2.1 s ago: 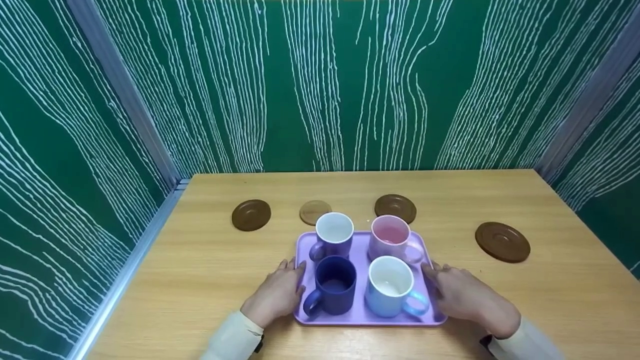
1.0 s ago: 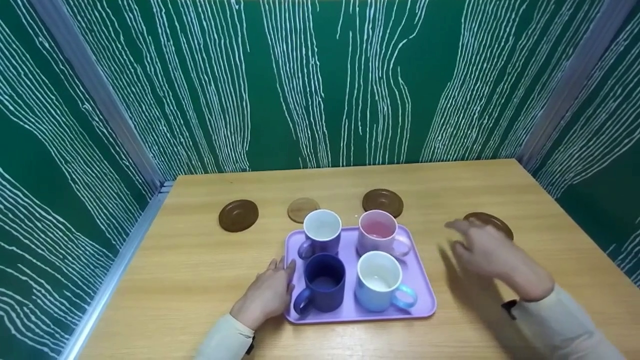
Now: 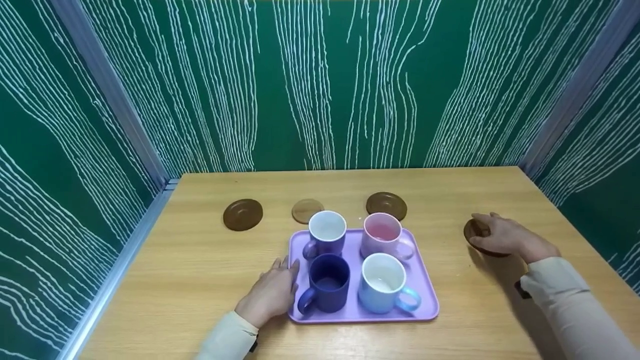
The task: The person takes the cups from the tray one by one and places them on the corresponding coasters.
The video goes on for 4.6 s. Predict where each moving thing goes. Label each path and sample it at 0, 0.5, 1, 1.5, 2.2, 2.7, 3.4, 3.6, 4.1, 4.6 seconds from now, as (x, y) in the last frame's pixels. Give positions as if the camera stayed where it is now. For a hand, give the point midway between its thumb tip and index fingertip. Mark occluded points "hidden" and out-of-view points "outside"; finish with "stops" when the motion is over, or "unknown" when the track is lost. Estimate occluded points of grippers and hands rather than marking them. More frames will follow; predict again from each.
round dark brown coaster: (489, 237) (488, 236) (482, 230) (474, 224) (464, 214) (460, 210) stops
right hand: (484, 225) (483, 228) (478, 223) (470, 217) (461, 207) (458, 203) (454, 199) (455, 200) (460, 191) (462, 183)

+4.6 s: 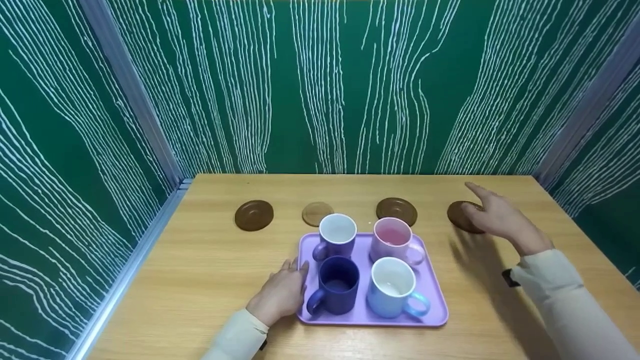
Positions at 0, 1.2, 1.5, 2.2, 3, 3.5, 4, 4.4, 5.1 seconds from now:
purple mug with white interior: (338, 238) (338, 238) (338, 238) (338, 238) (338, 238) (337, 238) (338, 238) (335, 237) (300, 197)
left hand: (319, 271) (320, 271) (319, 270) (320, 271) (333, 245) (336, 249) (336, 250) (334, 251) (303, 214)
right hand: (474, 191) (434, 281) stops

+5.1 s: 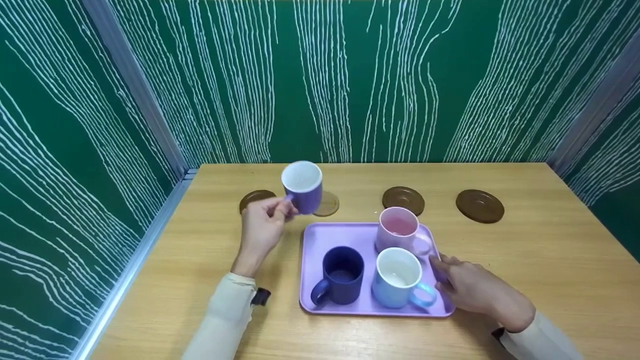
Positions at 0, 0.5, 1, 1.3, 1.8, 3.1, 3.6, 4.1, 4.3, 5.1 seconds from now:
purple mug with white interior: (303, 187) (268, 166) (254, 177) (254, 185) (253, 189) stops
left hand: (306, 204) (277, 181) (266, 189) (266, 194) (266, 197) (266, 198) (263, 196) (248, 175) (276, 182) (333, 270)

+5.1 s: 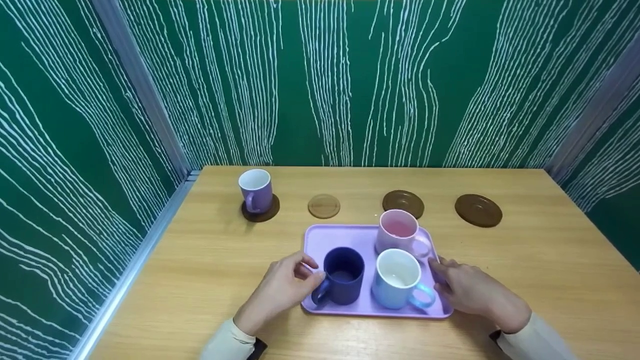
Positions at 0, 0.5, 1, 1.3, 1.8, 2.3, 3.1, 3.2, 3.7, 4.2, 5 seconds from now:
dark blue mug: (343, 276) (342, 276) (343, 276) (343, 276) (342, 276) (343, 275) (342, 231) (342, 220) (331, 180) (315, 155) (313, 167)
left hand: (334, 270) (341, 290) (340, 292) (339, 293) (339, 292) (340, 291) (343, 247) (343, 237) (340, 197) (329, 172) (329, 180)

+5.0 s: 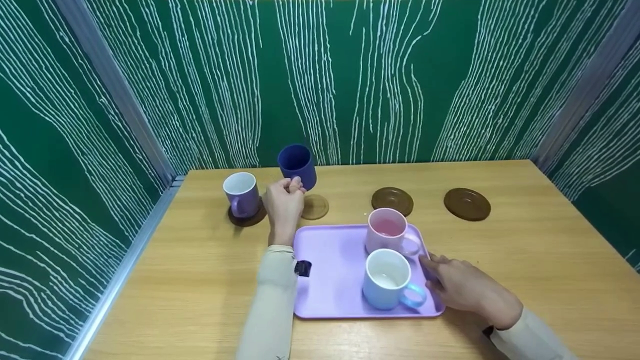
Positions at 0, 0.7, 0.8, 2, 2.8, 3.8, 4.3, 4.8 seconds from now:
dark blue mug: (298, 168) (307, 185) (307, 186) (312, 193) stops
left hand: (314, 180) (323, 199) (323, 200) (327, 205) (327, 203) (309, 191) (317, 183) (325, 224)

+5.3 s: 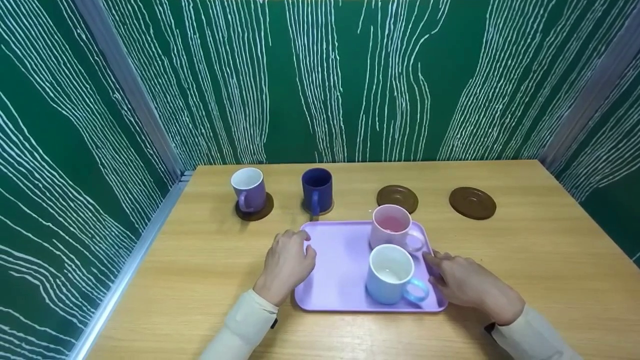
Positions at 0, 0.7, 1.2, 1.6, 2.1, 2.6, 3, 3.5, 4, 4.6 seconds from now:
left hand: (322, 242) (320, 259) (317, 263) (315, 265) (314, 261) (315, 263) stops
right hand: (435, 265) (436, 267) (437, 266) (438, 264) (437, 266) (438, 265) (441, 256) (443, 214) (433, 229) (425, 239)

